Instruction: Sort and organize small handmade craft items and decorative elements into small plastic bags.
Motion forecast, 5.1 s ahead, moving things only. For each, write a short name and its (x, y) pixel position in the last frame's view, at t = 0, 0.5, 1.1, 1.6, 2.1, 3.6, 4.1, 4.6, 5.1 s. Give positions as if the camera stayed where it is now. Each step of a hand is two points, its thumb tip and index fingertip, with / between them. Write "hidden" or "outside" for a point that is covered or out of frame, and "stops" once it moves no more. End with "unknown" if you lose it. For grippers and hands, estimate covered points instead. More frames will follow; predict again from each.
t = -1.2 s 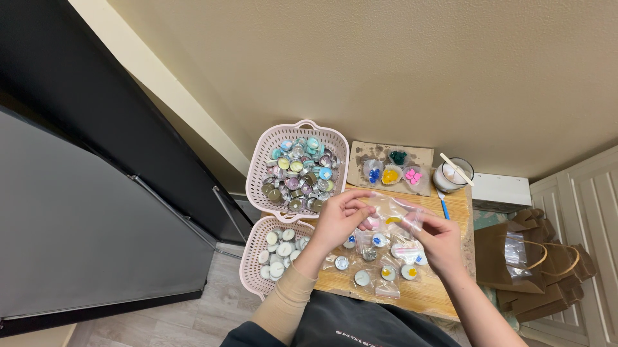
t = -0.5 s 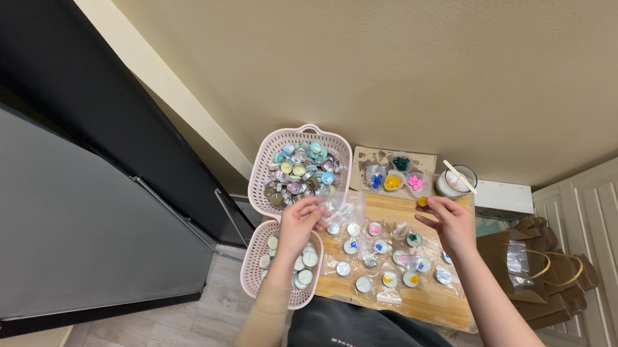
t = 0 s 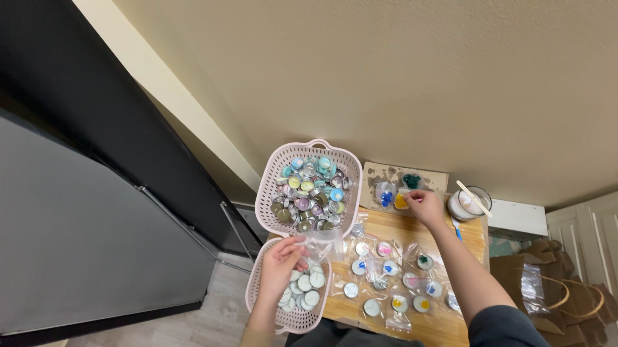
small clear zip bag: (323, 245) (328, 239) (406, 266) (421, 285) (450, 298) hidden hidden hidden hidden
zip bag with tealight and blue decoration: (462, 290) (462, 290) (462, 290) (462, 290) (462, 290) (462, 290) (457, 279) (484, 269) (438, 272)
left hand: (301, 250)/(304, 241) (310, 246)/(311, 239) (394, 250)/(398, 241) (427, 264)/(427, 262) (443, 277)/(443, 267) (355, 251)/(357, 242) (348, 249)/(351, 240) (413, 268)/(412, 250) (409, 255)/(412, 254)
right hand: (406, 197)/(406, 196) (412, 194)/(413, 191) (429, 262)/(423, 270) (438, 268)/(435, 271) (474, 286)/(470, 284) (486, 290)/(492, 283) (443, 281)/(461, 279) (460, 265)/(474, 249) (458, 260)/(465, 234)

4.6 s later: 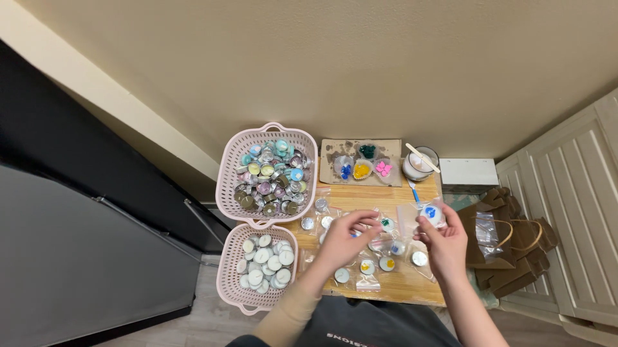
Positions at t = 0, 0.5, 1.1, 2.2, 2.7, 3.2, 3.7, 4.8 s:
zip bag with tealight and blue decoration: (429, 214) (377, 218) (360, 228) (361, 225) (376, 229) (377, 230) (373, 227) (380, 225)
left hand: (377, 229)/(375, 214) (368, 217)/(371, 216) (363, 208)/(366, 208) (376, 217)/(362, 192) (378, 224)/(380, 225) (380, 226)/(379, 225) (374, 228)/(370, 226) (374, 222)/(369, 218)
right hand: (423, 220)/(435, 203) (410, 212)/(414, 187) (390, 216)/(382, 214) (388, 229)/(383, 231) (387, 231)/(381, 230) (386, 234)/(383, 234) (383, 229)/(381, 230) (392, 223)/(395, 233)

